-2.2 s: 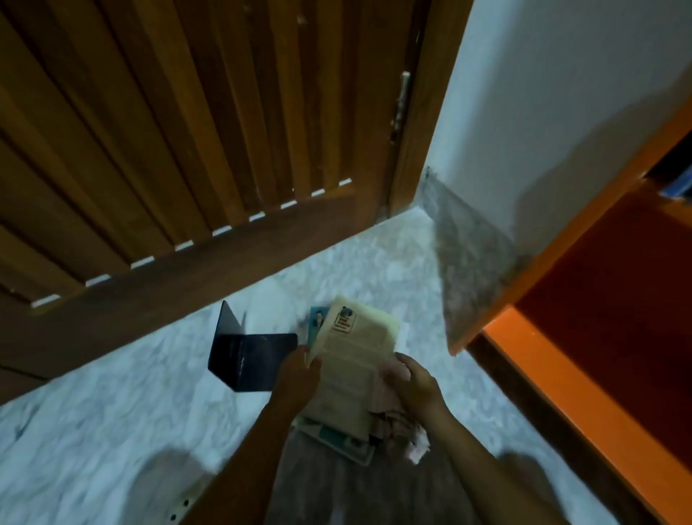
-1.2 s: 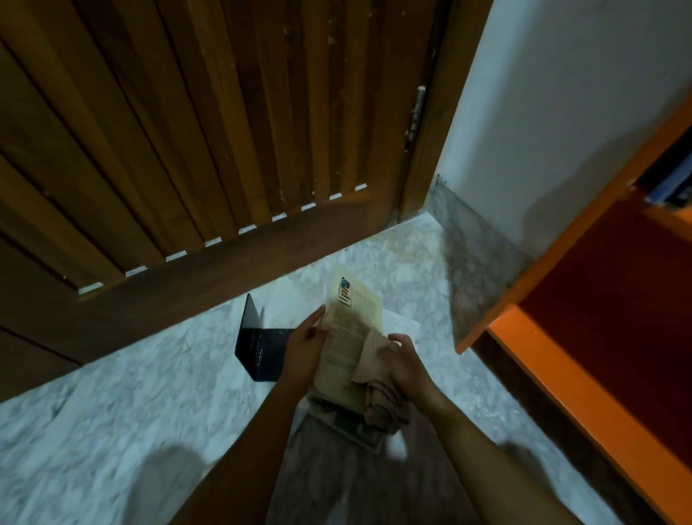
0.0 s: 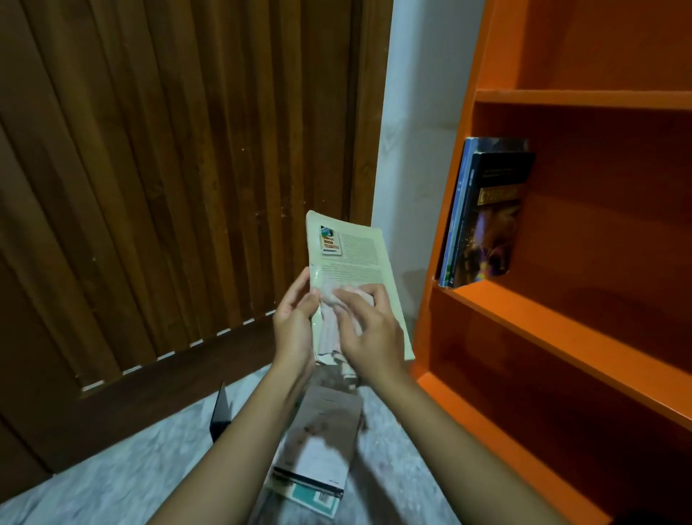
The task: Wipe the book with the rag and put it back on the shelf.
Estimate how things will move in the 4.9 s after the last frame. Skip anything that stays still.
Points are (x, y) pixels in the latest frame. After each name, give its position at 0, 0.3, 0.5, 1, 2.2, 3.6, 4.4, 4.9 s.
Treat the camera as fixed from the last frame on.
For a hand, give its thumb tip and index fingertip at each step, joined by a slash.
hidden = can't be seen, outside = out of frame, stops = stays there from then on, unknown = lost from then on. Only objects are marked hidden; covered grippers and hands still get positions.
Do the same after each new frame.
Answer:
white checked rag: (335, 325) (331, 350) (362, 355) (410, 330) (374, 334) (349, 348) (498, 295) (518, 269)
pale green book titled Kompilasi Hukum Telematika: (356, 284) (336, 284) (330, 284) (351, 286) (358, 276) (360, 293) (443, 263) (500, 235)
left hand: (319, 293)/(315, 268) (306, 291)/(298, 268) (299, 291)/(290, 267) (311, 291)/(305, 262) (370, 258)/(340, 233) (299, 252)/(287, 238) (402, 197)/(394, 173) (495, 187)/(473, 156)
right hand: (341, 305)/(335, 292) (330, 326)/(323, 313) (368, 326)/(362, 312) (390, 294)/(390, 279) (374, 341)/(380, 285) (344, 327)/(342, 305) (479, 243)/(477, 227) (522, 227)/(524, 229)

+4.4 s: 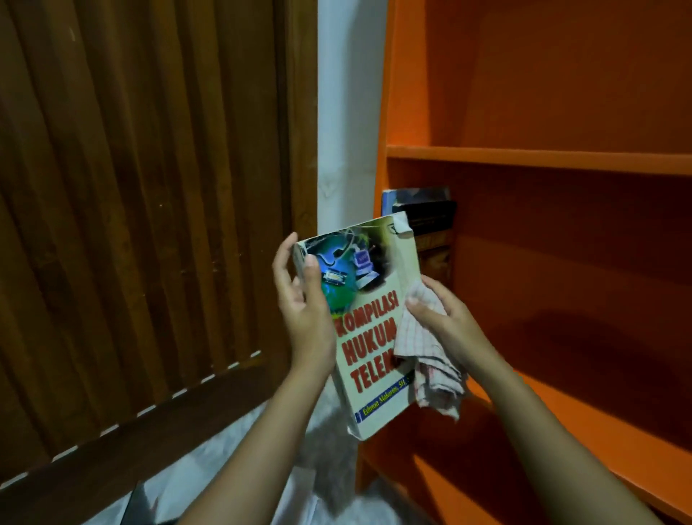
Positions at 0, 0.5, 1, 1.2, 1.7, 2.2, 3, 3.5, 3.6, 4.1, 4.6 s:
white checked rag: (428, 352) (454, 315) (448, 307) (454, 312) (448, 303) (321, 491) outside outside (265, 512) (255, 338) (254, 357)
pale green book titled Kompilasi Hukum Telematika: (365, 323) (432, 282) (434, 271) stops
white book titled Allah: (296, 498) (296, 498) (296, 498) (296, 498) (296, 498) (296, 498) outside (241, 515) (243, 483) (293, 381) (289, 354)
left hand: (310, 257)/(299, 233) (418, 236)/(393, 205) (425, 243)/(404, 208) (425, 247)/(405, 207) (371, 262)/(361, 232) (255, 453)/(251, 444) (226, 508)/(227, 508) (209, 477)/(215, 460) (209, 451)/(217, 435) (235, 348)/(238, 322) (218, 333)/(216, 304)
right hand: (402, 298)/(403, 278) (452, 272)/(458, 271) (447, 266)/(455, 266) (452, 275)/(465, 267) (443, 272)/(449, 252) (305, 459)/(308, 447) (277, 511)/(278, 507) (267, 493)/(274, 489) (272, 472)/(280, 465) (251, 296)/(248, 284) (250, 307)/(246, 282)

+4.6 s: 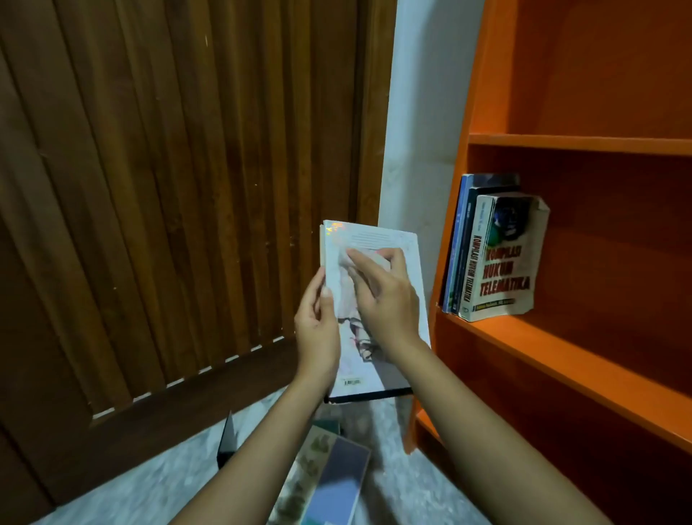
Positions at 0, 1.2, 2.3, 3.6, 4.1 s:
white checked rag: (355, 308) (412, 345) (380, 356) (398, 346) (427, 371)
white book titled Allah: (373, 314) (352, 311) (358, 307) (367, 329) (376, 316)
left hand: (328, 287)/(325, 265) (301, 294)/(300, 275) (358, 286)/(325, 266) (314, 264)/(312, 260) (317, 260)/(316, 255)
right hand: (354, 268)/(350, 248) (395, 308)/(401, 281) (392, 362)/(381, 317) (407, 309)/(408, 310) (434, 333)/(433, 321)

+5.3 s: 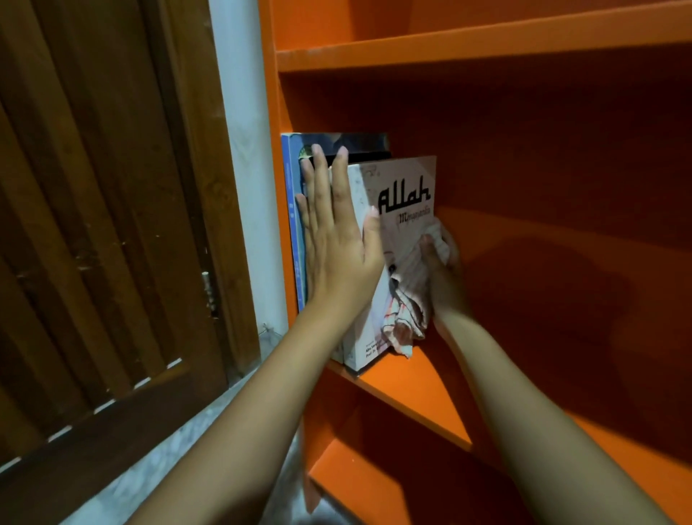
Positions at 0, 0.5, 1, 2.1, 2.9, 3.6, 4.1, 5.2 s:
white checked rag: (411, 294) (429, 310) (345, 370) outside (185, 437) (5, 440) outside outside
thin blue and green book titled kolam hias: hidden hidden hidden outside (126, 417) (100, 418) (77, 402) (110, 437)
left hand: (370, 207)/(333, 151) (367, 212)/(346, 152) (262, 303)/(261, 267) outside outside outside outside (55, 464)/(24, 389)
right hand: (420, 241)/(426, 222) (436, 255)/(448, 234) (319, 301)/(327, 278) outside (200, 375)/(219, 349) (21, 332)/outside (114, 460)/(77, 421) (166, 452)/(184, 394)

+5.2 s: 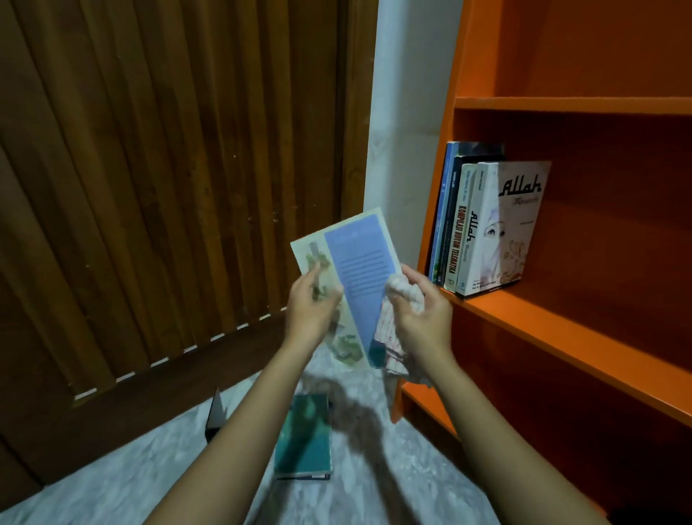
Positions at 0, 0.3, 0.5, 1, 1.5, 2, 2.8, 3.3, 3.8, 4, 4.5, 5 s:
white checked rag: (396, 327) (361, 324) (354, 330) (384, 283) (383, 314) (386, 348) (504, 277) (535, 248) (519, 251) (524, 259) (546, 242) (390, 311)
thin blue and green book titled kolam hias: (350, 287) (338, 278) (347, 282) (362, 315) (348, 306) (339, 302) (454, 260) (514, 226) (505, 228) (507, 228) stops
left hand: (340, 286)/(320, 256) (344, 265)/(303, 234) (319, 271)/(294, 245) (318, 252)/(309, 222) (302, 252)/(293, 224) (288, 255)/(273, 231) (409, 200)/(401, 173) (505, 196)/(485, 162) (493, 209)/(479, 168) (492, 209)/(478, 169) (481, 201)/(474, 165) (340, 294)/(332, 281)
right hand: (391, 288)/(397, 266) (372, 333)/(362, 295) (357, 334)/(349, 301) (395, 232)/(396, 225) (391, 273)/(391, 267) (396, 307)/(396, 302) (513, 224)/(511, 215) (553, 211)/(564, 199) (531, 217)/(543, 202) (535, 225)/(544, 212) (557, 204)/(563, 188) (384, 282)/(383, 272)

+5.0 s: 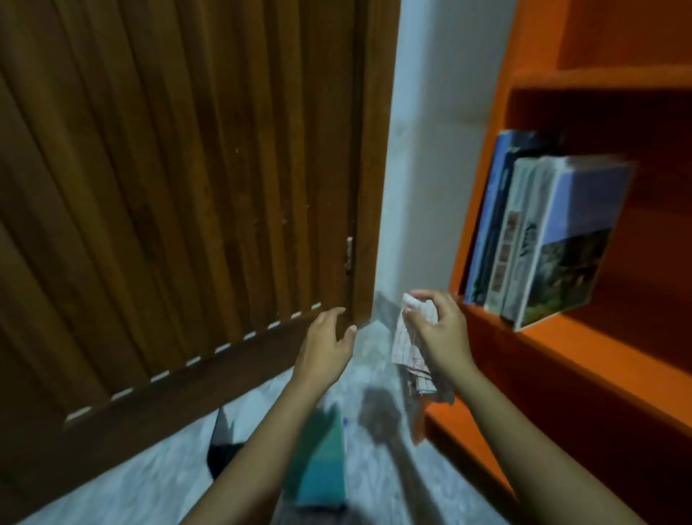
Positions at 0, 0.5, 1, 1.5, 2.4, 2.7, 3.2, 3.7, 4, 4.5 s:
white checked rag: (415, 349) (357, 492) outside (343, 481) (413, 366) (410, 360) (426, 359) (403, 242) (357, 275) (412, 319)
teal book with author portrait: (318, 459) (318, 459) (312, 467) (310, 442) (350, 313) (373, 304) (361, 313) (387, 320) (391, 306) (357, 296)
left hand: (354, 324)/(344, 306) (280, 467)/(275, 472) (288, 477)/(285, 468) (284, 453)/(289, 444) (313, 333)/(305, 302) (336, 325)/(329, 292) (317, 335)/(309, 300) (346, 329)/(337, 296) (346, 324)/(334, 288) (338, 324)/(321, 290)
right hand: (408, 312)/(407, 301) (346, 457)/(346, 463) (331, 485)/(340, 476) (343, 451)/(336, 446) (418, 337)/(439, 343) (426, 334)/(422, 328) (429, 345)/(439, 314) (414, 229)/(415, 208) (359, 274)/(360, 240) (416, 314)/(419, 290)

